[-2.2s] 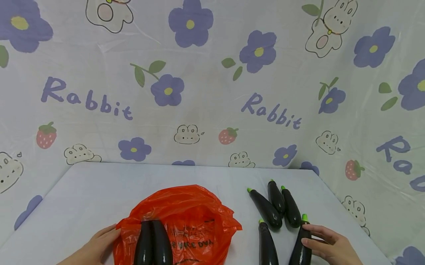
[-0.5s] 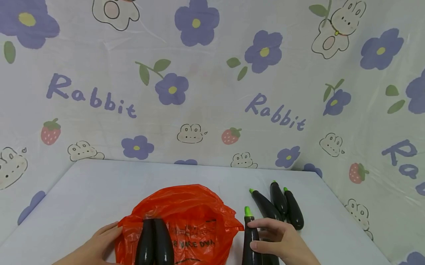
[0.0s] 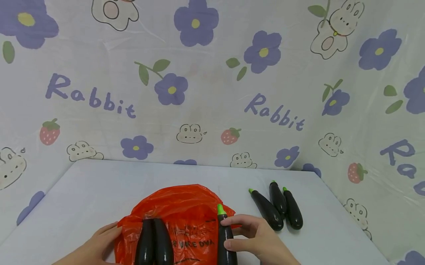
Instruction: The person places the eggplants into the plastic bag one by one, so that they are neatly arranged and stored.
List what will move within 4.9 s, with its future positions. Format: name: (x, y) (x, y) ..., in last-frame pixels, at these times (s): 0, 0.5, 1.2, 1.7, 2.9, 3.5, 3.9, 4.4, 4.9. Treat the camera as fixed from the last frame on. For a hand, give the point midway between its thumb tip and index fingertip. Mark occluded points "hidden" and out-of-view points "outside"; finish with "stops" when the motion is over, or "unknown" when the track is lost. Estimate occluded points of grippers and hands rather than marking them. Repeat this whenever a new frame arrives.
dark eggplant with green stem: (226, 242) (200, 243) (182, 246) (185, 244) (181, 246) stops
right hand: (225, 219) (203, 221) (185, 223) (186, 220) (184, 223) stops

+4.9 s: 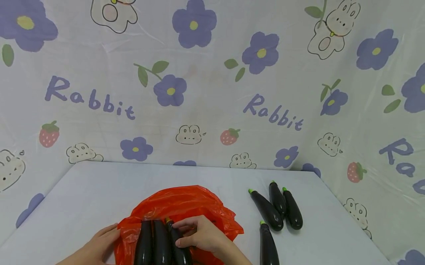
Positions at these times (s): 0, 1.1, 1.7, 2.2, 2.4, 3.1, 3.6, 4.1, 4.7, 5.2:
right hand: (183, 224) (268, 216) (264, 222) (264, 224) (264, 225) (262, 226) (262, 227) (262, 227) (263, 229) (262, 231)

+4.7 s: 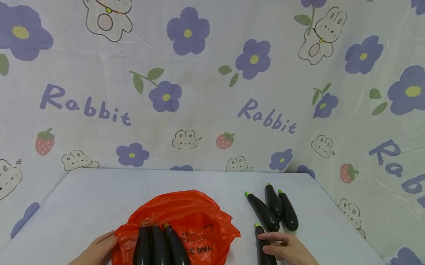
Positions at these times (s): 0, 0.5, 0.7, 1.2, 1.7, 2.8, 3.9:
dark eggplant with green stem: (266, 250) (265, 249) (265, 247) (266, 246) (266, 246) (267, 243) (250, 242)
right hand: (259, 232) (259, 233) (259, 233) (259, 233) (259, 233) (260, 225) (247, 225)

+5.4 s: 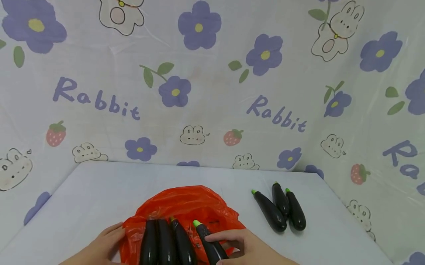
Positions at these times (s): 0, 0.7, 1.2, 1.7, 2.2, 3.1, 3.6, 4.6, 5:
dark eggplant with green stem: (213, 249) (204, 243) (206, 238) (200, 242) stops
right hand: (215, 237) (204, 228) (205, 221) (200, 226) (199, 226) (199, 225) (199, 226) (202, 224) (218, 217)

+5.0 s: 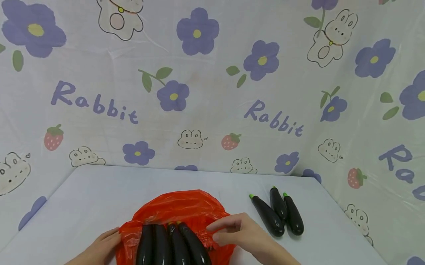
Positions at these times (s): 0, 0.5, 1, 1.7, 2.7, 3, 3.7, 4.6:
right hand: (215, 221) (241, 207) (268, 195) (293, 192) (288, 200) (288, 202) (286, 204) (291, 201)

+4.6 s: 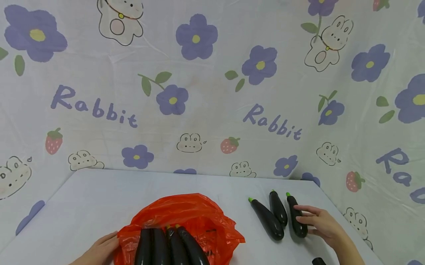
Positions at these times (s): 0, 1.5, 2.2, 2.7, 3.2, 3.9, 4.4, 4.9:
dark eggplant with green stem: (297, 216) (294, 209) (285, 205) (273, 207) (259, 215) (247, 225) (234, 237) (217, 247)
right hand: (290, 205) (288, 198) (280, 195) (271, 197) (259, 204) (250, 213) (238, 226) (223, 239)

